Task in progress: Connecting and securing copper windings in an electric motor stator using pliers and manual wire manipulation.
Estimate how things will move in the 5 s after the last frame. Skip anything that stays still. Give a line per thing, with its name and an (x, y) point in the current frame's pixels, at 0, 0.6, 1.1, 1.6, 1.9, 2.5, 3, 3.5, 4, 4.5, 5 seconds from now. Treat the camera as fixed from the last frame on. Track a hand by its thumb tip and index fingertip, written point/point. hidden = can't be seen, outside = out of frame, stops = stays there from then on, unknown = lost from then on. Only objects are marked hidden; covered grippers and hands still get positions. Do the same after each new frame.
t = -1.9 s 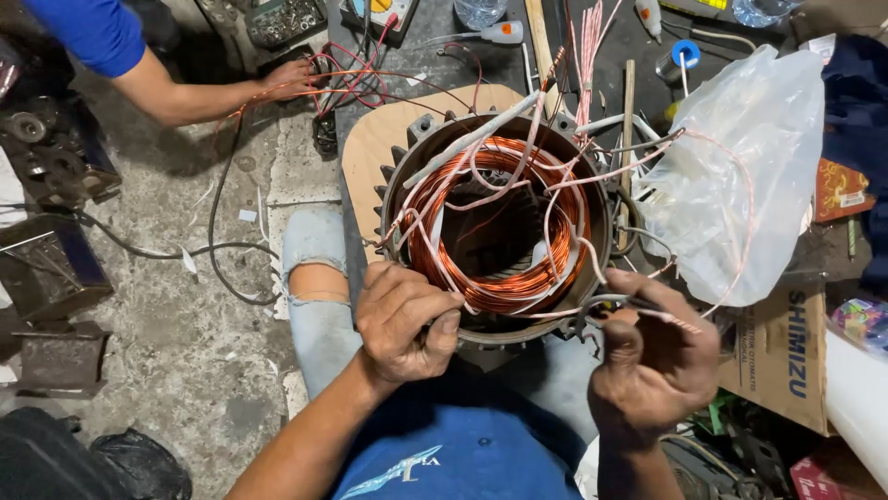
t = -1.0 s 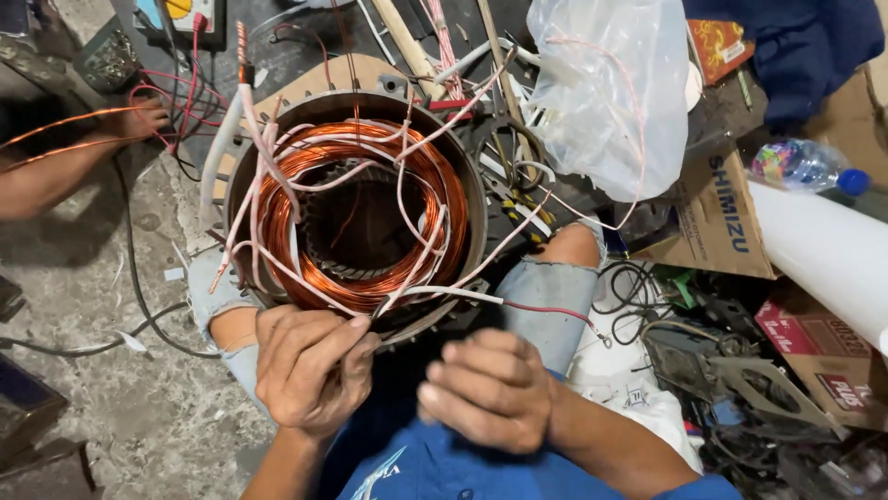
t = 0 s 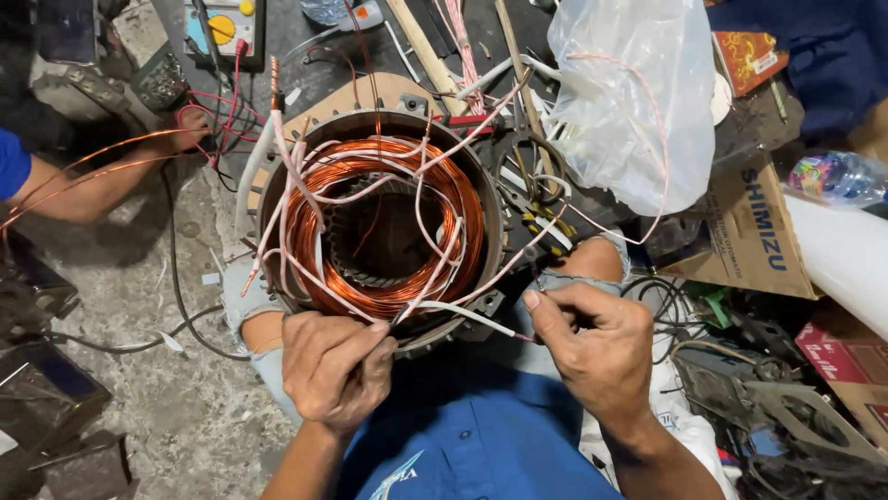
white-sleeved lead wire with copper tip: (451, 308) (447, 308) (449, 308) (448, 307) (438, 327) (375, 361) (357, 335) (350, 339) (348, 355) (348, 338) (378, 361)
left hand: (388, 341)/(383, 327) (390, 342)/(381, 327) (391, 341)/(382, 327) (379, 337)/(375, 328) (444, 370)/(419, 352) (358, 378)/(345, 369) (319, 327)/(309, 325) (298, 351)/(317, 327) (307, 343)/(296, 362) (306, 324)/(301, 335) (334, 372)/(320, 375)
right hand: (531, 296)/(527, 311) (525, 289)/(521, 328) (523, 289)/(526, 339) (558, 305)/(555, 357) (468, 328)/(448, 282) (393, 353)/(396, 339) (378, 340)/(379, 321) (375, 331)/(373, 317) (396, 352)/(376, 333) (395, 334)/(381, 328) (424, 332)/(410, 335)

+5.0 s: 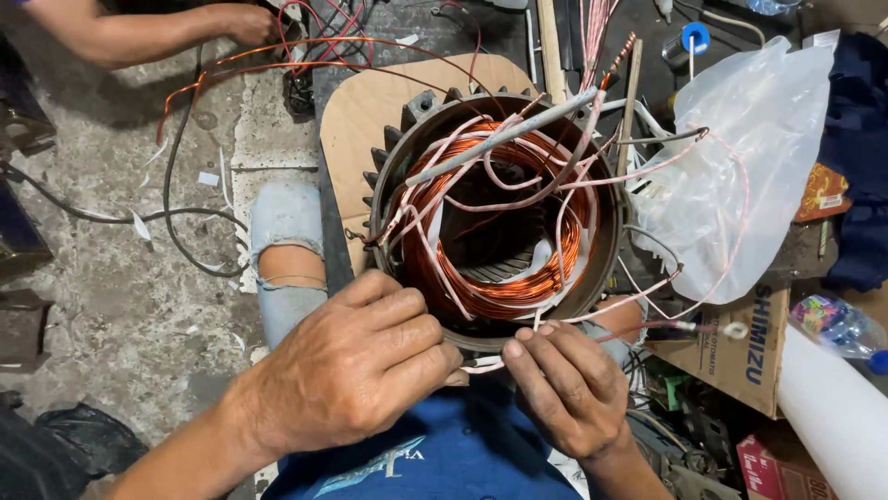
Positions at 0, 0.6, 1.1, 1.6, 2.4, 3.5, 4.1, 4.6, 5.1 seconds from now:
white-sleeved lead wire with copper tip: (484, 364) (613, 285) (559, 346) (516, 334) (519, 343) (586, 366) (563, 364) stops
left hand: (471, 368)/(436, 360) (597, 265)/(564, 292) (537, 345)/(496, 350) (479, 337)/(460, 318) (380, 273)/(377, 262) (415, 230)/(392, 178) (401, 220)/(400, 174) (398, 212)/(391, 167) (383, 252)/(389, 178)
right hand: (515, 346)/(509, 346) (624, 272)/(613, 256) (591, 317)/(588, 317) (551, 332)/(557, 321) (554, 399)/(568, 323) (578, 344)/(590, 316) (583, 381)/(573, 314) (644, 375)/(631, 306) (588, 353)/(584, 325)

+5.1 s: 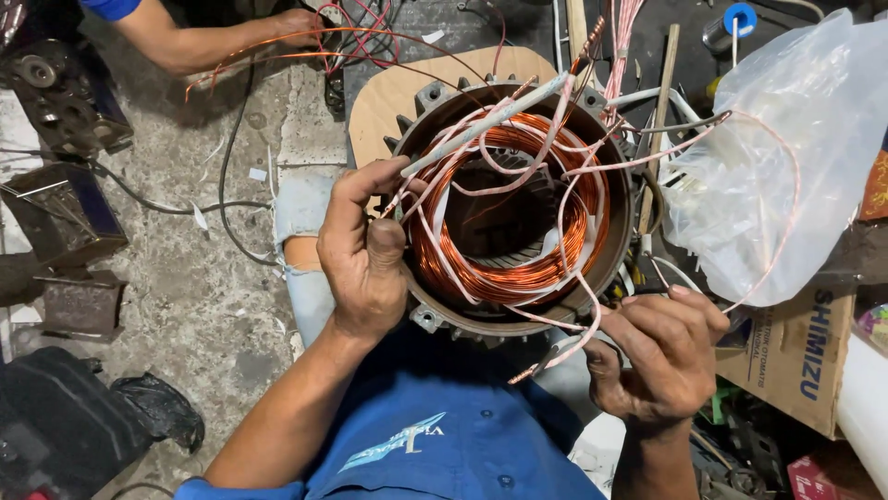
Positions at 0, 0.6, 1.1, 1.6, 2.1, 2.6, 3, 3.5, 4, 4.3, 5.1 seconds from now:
left hand: (382, 228)/(398, 164) (383, 223)/(397, 166) (380, 221)/(394, 167) (382, 219)/(395, 167) (382, 221)/(396, 167) (381, 219)/(394, 165) (383, 220)/(393, 166) (385, 218)/(395, 164) (383, 218)/(393, 164) (395, 233)/(394, 163) (530, 397)/(534, 388)
right hand: (594, 341)/(594, 315) (571, 322)/(573, 312) (569, 324)/(574, 314) (557, 358)/(565, 325) (555, 348)/(565, 326) (552, 343)/(564, 325) (553, 344)/(565, 324) (549, 337)/(564, 320) (549, 332)/(562, 318) (551, 333)/(563, 316) (560, 341)/(567, 322)

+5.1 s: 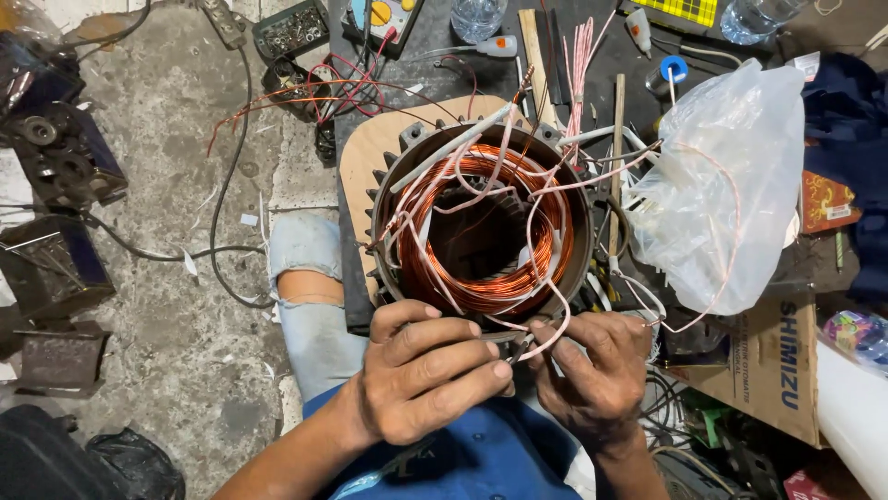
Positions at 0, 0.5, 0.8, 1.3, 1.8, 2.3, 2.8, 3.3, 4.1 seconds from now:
white-sleeved lead wire with copper tip: (537, 349) (530, 344) (533, 344) (519, 339) (518, 341) (519, 344) (532, 346) (526, 344) (520, 332)
left hand: (502, 377)/(505, 367) (507, 368)/(490, 346) (507, 364)/(480, 347) (488, 343)/(474, 332) (483, 346)/(472, 339) (487, 349)/(475, 344) (520, 400)/(497, 340) (509, 361)/(494, 344) (499, 341)/(481, 329)
right hand: (532, 339)/(537, 321) (537, 338)/(542, 325) (555, 349)/(564, 335) (542, 350)/(551, 344) (534, 352)/(541, 345) (534, 350)/(542, 343) (537, 351)/(543, 344) (536, 350)/(543, 343) (533, 363)/(549, 346)

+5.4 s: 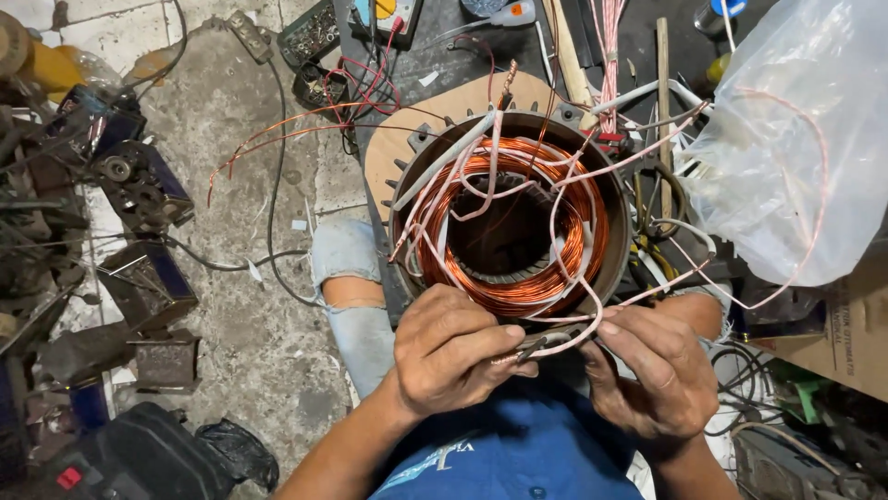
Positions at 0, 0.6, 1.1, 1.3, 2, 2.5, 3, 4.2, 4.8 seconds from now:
pliers with yellow and black handles: (644, 267) (644, 267) (644, 267) (644, 267) (646, 259) (701, 329) (783, 382) (762, 413) (753, 407)
white-sleeved lead wire with copper tip: (555, 346) (560, 350) (595, 328) (598, 324) (552, 334) (550, 349) (582, 360) (692, 360) (694, 358)
left hand: (530, 362)/(518, 330) (538, 375)/(540, 337) (533, 333)/(560, 326) (529, 342)/(552, 324) (524, 322)/(540, 302) (521, 341)/(539, 321) (614, 376)/(629, 349) (692, 369)/(684, 363) (693, 367)/(679, 367)
right hand: (590, 342)/(605, 330) (587, 345)/(605, 331) (700, 270)/(702, 256) (686, 251)/(682, 267) (630, 278)/(659, 251) (722, 350)/(704, 330) (735, 383)/(724, 354) (755, 420)/(746, 349) (742, 415)/(730, 347)

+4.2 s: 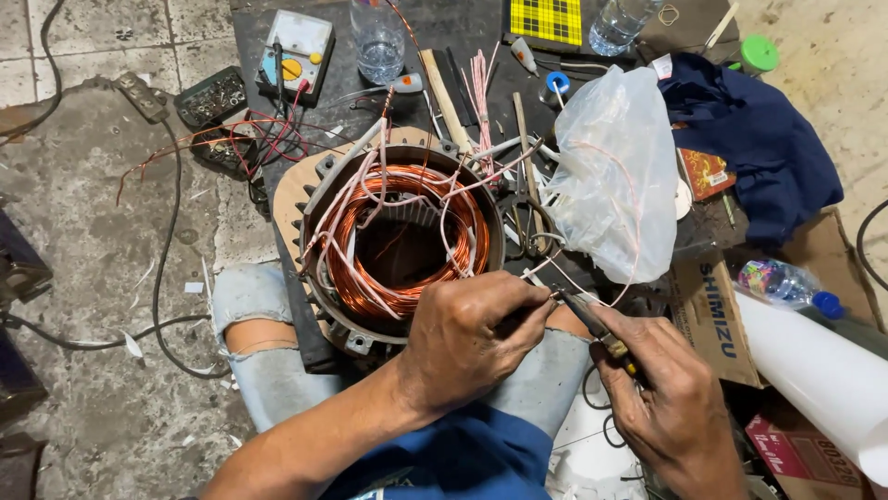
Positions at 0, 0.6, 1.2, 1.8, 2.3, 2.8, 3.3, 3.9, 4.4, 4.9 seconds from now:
pliers with yellow and black handles: (605, 337) (599, 337) (591, 318) (591, 325) (601, 338) (601, 330) (593, 326) (603, 342) (615, 276) (609, 351)
white-sleeved lead wire with copper tip: (549, 297) (552, 297) (548, 297) (553, 287) (564, 289) (562, 300) (564, 288) (570, 289) (561, 292) (575, 292)
left hand: (551, 303)/(545, 301) (552, 303)/(544, 307) (548, 303)/(548, 303) (554, 298)/(540, 300) (548, 295)/(549, 319) (566, 309)/(563, 303) (557, 301)/(555, 298) (560, 297)/(565, 299) (564, 294)/(564, 300) (561, 297)/(563, 310)
right hand: (609, 356)/(593, 302) (601, 356)/(584, 303) (569, 318)/(584, 302) (569, 336)/(556, 308) (589, 360)/(582, 325) (586, 322)/(594, 319) (566, 336)/(557, 317) (587, 362)/(595, 358) (598, 260)/(606, 242) (588, 371)/(583, 373)

